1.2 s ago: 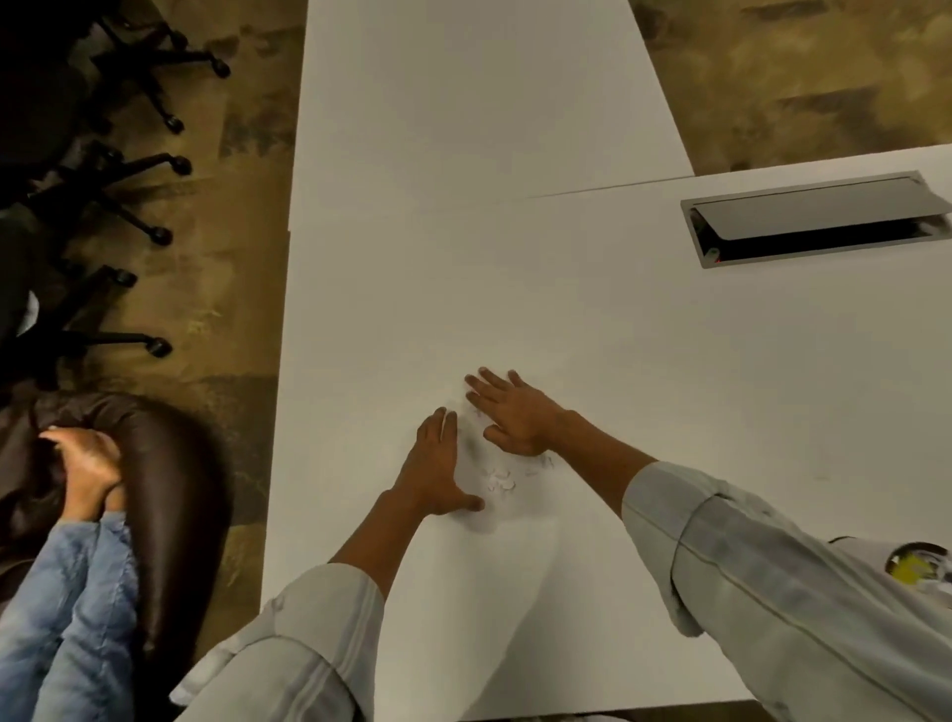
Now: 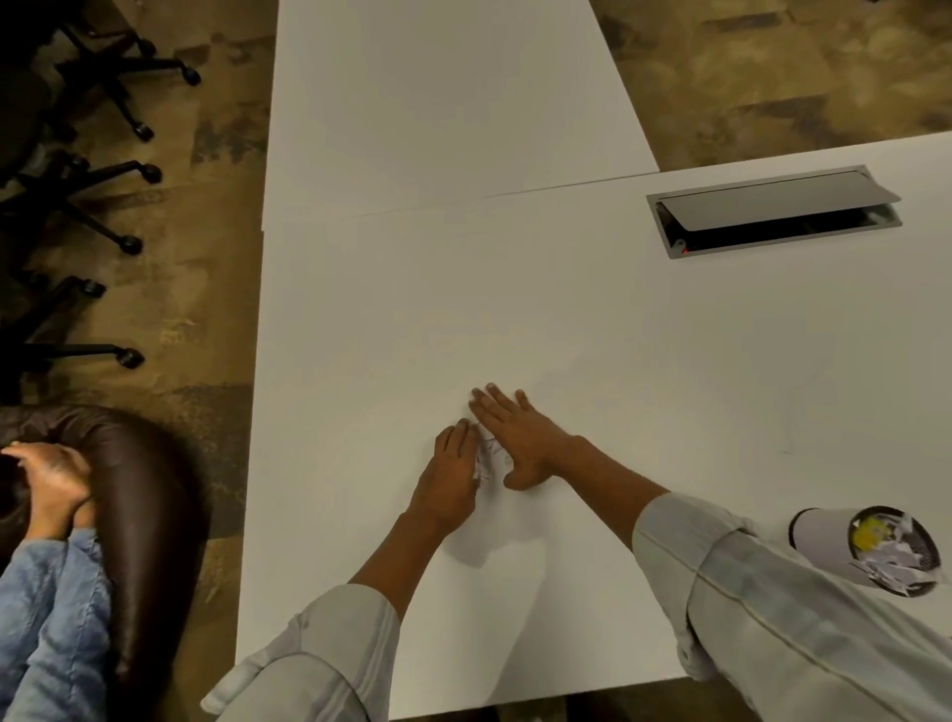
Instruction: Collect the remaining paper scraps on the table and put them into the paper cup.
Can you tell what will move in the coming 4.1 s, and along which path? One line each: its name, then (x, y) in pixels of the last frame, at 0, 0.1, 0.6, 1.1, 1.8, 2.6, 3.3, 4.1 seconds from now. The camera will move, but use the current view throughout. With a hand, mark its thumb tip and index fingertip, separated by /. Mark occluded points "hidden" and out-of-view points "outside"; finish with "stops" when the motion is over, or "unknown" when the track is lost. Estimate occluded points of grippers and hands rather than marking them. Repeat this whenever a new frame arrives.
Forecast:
bunch of white paper scraps: (488, 454) (491, 468) (509, 518) (638, 520) (887, 523) (927, 557) hidden hidden
left hand: (482, 472)/(470, 419) (482, 469)/(474, 423) (509, 521)/(496, 474) (507, 508)/(510, 511) (779, 520)/(777, 514) (886, 546)/(896, 495) (475, 437)/(475, 383) (483, 519)/(470, 459)
right hand: (503, 477)/(475, 398) (501, 484)/(471, 412) (524, 504)/(503, 469) (531, 511)/(522, 499) (881, 517)/(877, 506) outside/(951, 526) (626, 524)/(614, 472) (539, 570)/(570, 519)

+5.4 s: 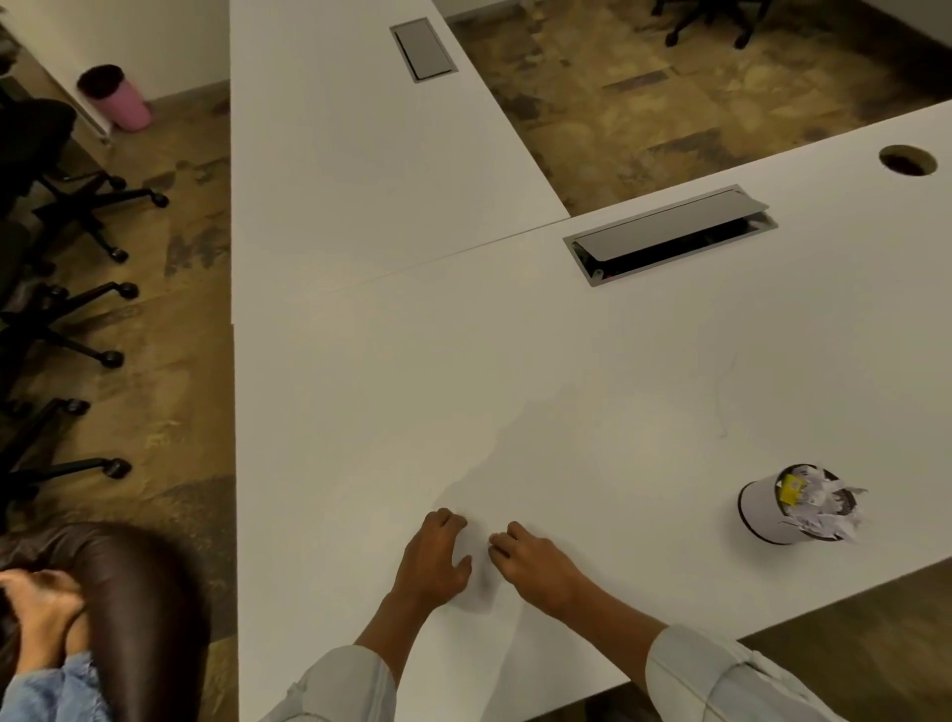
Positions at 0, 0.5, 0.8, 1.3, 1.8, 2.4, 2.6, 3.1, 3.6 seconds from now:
tiny white paper bits: hidden (622, 524) (834, 489) hidden hidden hidden hidden hidden hidden
left hand: (473, 557)/(463, 518) (479, 556)/(476, 531) (505, 571)/(507, 551) (477, 597)/(494, 576) (480, 577)/(492, 569) (765, 505)/(779, 502) (822, 491)/(821, 477) (797, 536)/(769, 503) (788, 494)/(780, 493)
right hand: (524, 588)/(510, 577) (608, 508)/(591, 500) (842, 491)/(825, 481) (817, 513)/(806, 490) (942, 495)/(941, 487) (873, 502)/(872, 482) (859, 493)/(857, 475) (844, 488)/(836, 484) (853, 492)/(831, 479)

